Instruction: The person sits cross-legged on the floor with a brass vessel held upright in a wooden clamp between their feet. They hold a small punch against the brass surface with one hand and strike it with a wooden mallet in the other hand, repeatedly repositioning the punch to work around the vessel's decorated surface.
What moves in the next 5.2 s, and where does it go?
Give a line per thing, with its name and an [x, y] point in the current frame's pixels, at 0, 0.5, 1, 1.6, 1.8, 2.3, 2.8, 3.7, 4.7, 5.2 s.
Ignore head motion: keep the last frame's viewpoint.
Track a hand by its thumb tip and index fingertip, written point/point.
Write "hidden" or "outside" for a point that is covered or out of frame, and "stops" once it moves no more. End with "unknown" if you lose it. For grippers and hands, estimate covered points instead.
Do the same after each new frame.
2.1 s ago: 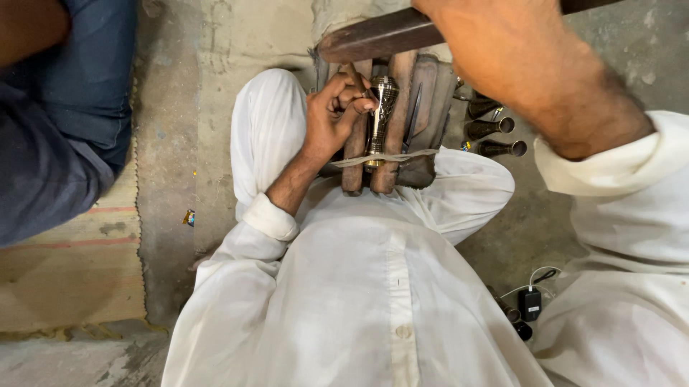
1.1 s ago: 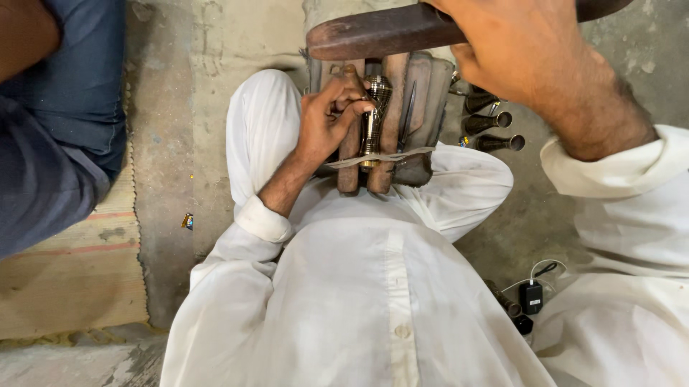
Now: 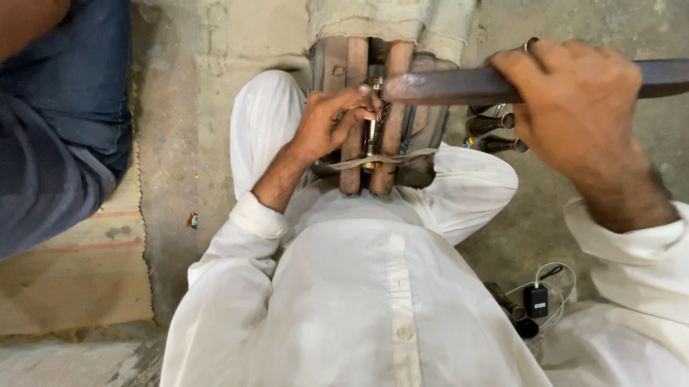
dark wooden mallet stick: hidden hidden [477, 132] [428, 187] [414, 204] [414, 204] [414, 204] [414, 204] [414, 204] [433, 199]
small wood-handled punch: [367, 97] [371, 100] [375, 84] [381, 75] [383, 68] [381, 60] [382, 54] [387, 71] [354, 69] [354, 67]
left hand: [364, 110]/[377, 87] [359, 113]/[377, 102] [360, 96]/[374, 82] [370, 84]/[378, 78] [373, 77]/[380, 70] [376, 67]/[381, 61] [380, 59]/[384, 52] [378, 81]/[381, 73] [370, 95]/[361, 57] [371, 89]/[359, 62]
right hand: [521, 91]/[509, 62] [521, 88]/[505, 72] [449, 144]/[461, 128] [418, 144]/[423, 123] [415, 132]/[418, 119] [412, 117]/[416, 116] [401, 130]/[412, 115] [404, 134]/[415, 131] [407, 156]/[404, 144] [403, 149]/[403, 139]

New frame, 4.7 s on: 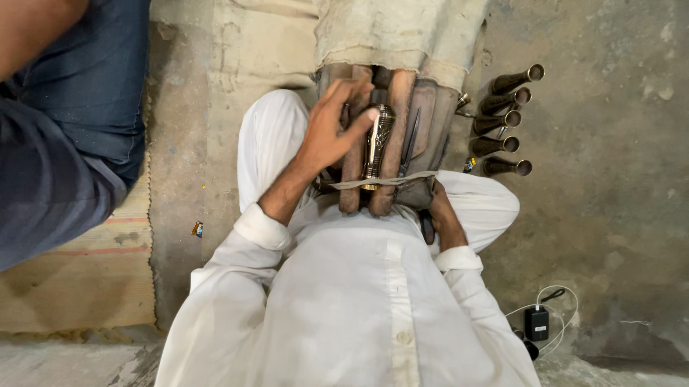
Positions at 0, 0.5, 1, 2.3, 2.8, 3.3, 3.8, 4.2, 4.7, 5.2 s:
dark wooden mallet stick: [427, 226] [429, 222] [457, 182] [478, 96] [474, 113] [503, 119] [528, 137] [538, 128] [526, 125] [543, 128]
small wood-handled punch: [360, 89] [360, 87] [336, 102] [364, 108] [356, 112] [386, 117] [405, 122] [397, 118] [382, 114] [363, 118]
left hand: [374, 114]/[367, 78] [376, 108]/[365, 82] [351, 123]/[347, 101] [379, 127]/[366, 110] [372, 125]/[359, 116] [386, 131]/[384, 109] [399, 138]/[402, 116] [394, 137]/[390, 116] [386, 134]/[379, 108] [373, 131]/[362, 118]
right hand: [411, 172]/[409, 160] [406, 165]/[408, 155] [444, 166]/[439, 157] [476, 78]/[460, 48] [477, 96]/[468, 68] [496, 108]/[499, 84] [514, 131]/[533, 104] [519, 132]/[542, 117] [512, 109]/[501, 82] [506, 109]/[501, 97]

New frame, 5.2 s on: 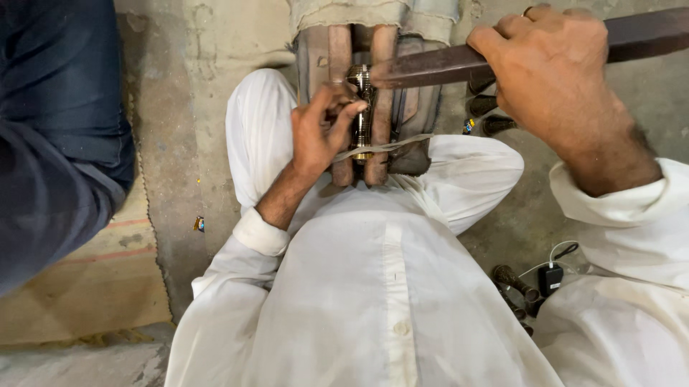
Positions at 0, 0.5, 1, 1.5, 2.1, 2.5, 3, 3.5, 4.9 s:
dark wooden mallet stick: [533, 54] [499, 54] [509, 63] [498, 70] [502, 89] [488, 101] [481, 125] [519, 126] [397, 62]
small wood-handled punch: [351, 90] [372, 91] [386, 94] [377, 86] [395, 85] [399, 91] [406, 101] [402, 104] [308, 79]
left hand: [363, 103]/[350, 90] [375, 107]/[365, 84] [382, 109]/[376, 91] [378, 104]/[369, 82] [387, 107]/[388, 82] [390, 110]/[392, 88] [391, 121]/[405, 93] [389, 120]/[398, 98] [331, 94]/[319, 76]
right hand: [500, 60]/[493, 47] [511, 65]/[508, 43] [513, 84]/[508, 48] [495, 80]/[508, 58] [495, 102]/[503, 73] [484, 116]/[497, 91] [469, 136]/[486, 115] [483, 136]/[505, 123] [378, 92]/[393, 59]

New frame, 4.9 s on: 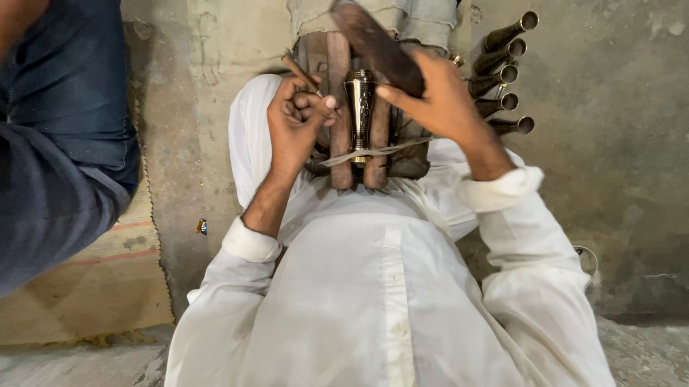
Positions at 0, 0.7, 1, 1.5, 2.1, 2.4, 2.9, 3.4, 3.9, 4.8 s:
dark wooden mallet stick: [398, 67] [414, 51] [436, 47] [519, 44] [572, 44] [517, 77] [522, 65] [469, 40] [489, 53] [523, 81]
small wood-handled punch: [310, 84] [342, 86] [348, 90] [375, 84] [383, 89] [390, 100] [356, 91] [358, 102] [358, 101] [388, 97]
left hand: [333, 99]/[321, 81] [364, 108]/[351, 88] [366, 108]/[350, 95] [378, 108]/[366, 90] [384, 112]/[374, 87] [386, 117]/[385, 96] [373, 109]/[357, 93] [371, 118]/[357, 102] [371, 113]/[355, 106] [384, 112]/[380, 96]
right hand: [379, 96]/[394, 64] [407, 85]/[418, 67] [428, 64]/[434, 33] [499, 66]/[493, 26] [537, 70]/[566, 50] [521, 96]/[522, 66] [492, 90]/[511, 69] [475, 57]/[468, 26] [494, 49]/[496, 39] [518, 88]/[524, 60]

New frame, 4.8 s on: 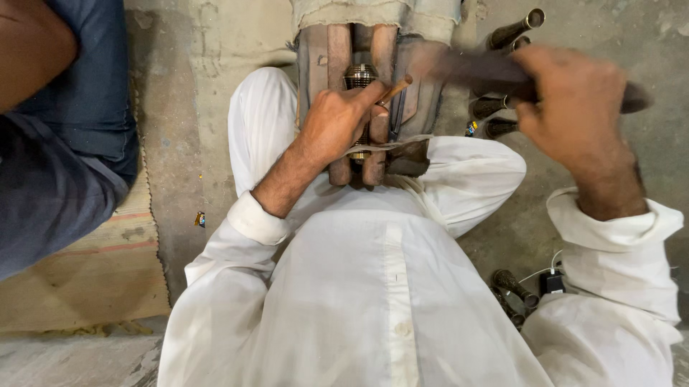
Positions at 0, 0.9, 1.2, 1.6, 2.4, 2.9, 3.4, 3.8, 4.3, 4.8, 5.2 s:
dark wooden mallet stick: [527, 80] [490, 112] [517, 95] [380, 64] [428, 23] [460, 28] [441, 26] [491, 20] [518, 23] [445, 42] [379, 63]
small wood-handled punch: [390, 94] [407, 94] [393, 67] [321, 81] [344, 98] [344, 104] [341, 103] [352, 94] [367, 91] [318, 70] [313, 84]
left hand: [386, 108]/[382, 91] [395, 112]/[397, 93] [390, 95]/[392, 67] [338, 101]/[330, 79] [365, 108]/[346, 107] [364, 108]/[347, 109] [360, 106]/[340, 101] [367, 105]/[349, 103] [379, 102]/[365, 88] [341, 88]/[327, 69] [335, 100]/[322, 81]
right hand: [522, 87]/[529, 58] [484, 131]/[499, 111] [482, 110]/[493, 102] [358, 84]/[378, 61] [422, 46]/[414, 7] [430, 50]/[420, 23] [437, 23]/[414, 16] [460, 28]/[445, 20] [501, 37]/[486, 21] [424, 73]/[446, 45] [351, 88]/[377, 52]

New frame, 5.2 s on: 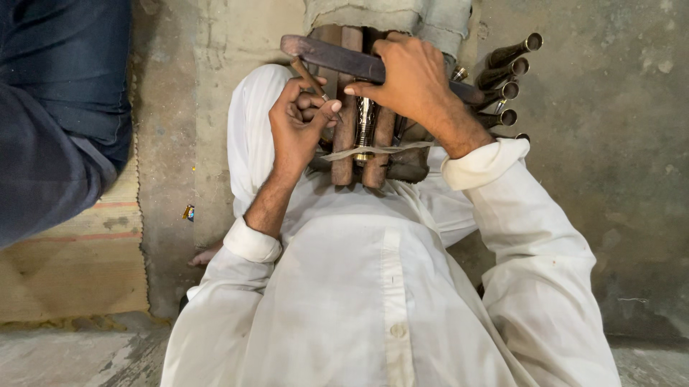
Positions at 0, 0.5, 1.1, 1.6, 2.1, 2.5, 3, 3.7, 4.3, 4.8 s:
dark wooden mallet stick: [382, 71] [444, 61] [519, 49] [521, 35] [512, 52] [509, 66] [521, 84] [537, 90] [488, 66] [521, 51]
small wood-handled punch: [315, 86] [346, 85] [366, 81] [377, 79] [385, 84] [384, 85] [402, 90] [399, 97] [360, 82] [382, 78]
left hand: [337, 103]/[324, 83] [367, 100]/[347, 96] [376, 100]/[362, 79] [381, 101]/[372, 69] [387, 107]/[379, 78] [386, 106]/[375, 83] [394, 111]/[393, 86] [382, 109]/[396, 91] [373, 97]/[356, 86] [386, 97]/[375, 77]
right hand: [352, 93]/[381, 61] [436, 87]/[447, 56] [500, 67]/[488, 32] [507, 80]/[502, 44] [500, 66]/[510, 40] [504, 83]/[516, 57] [512, 98]/[530, 85] [521, 104]/[541, 77] [493, 80]/[490, 53] [510, 70]/[508, 36]

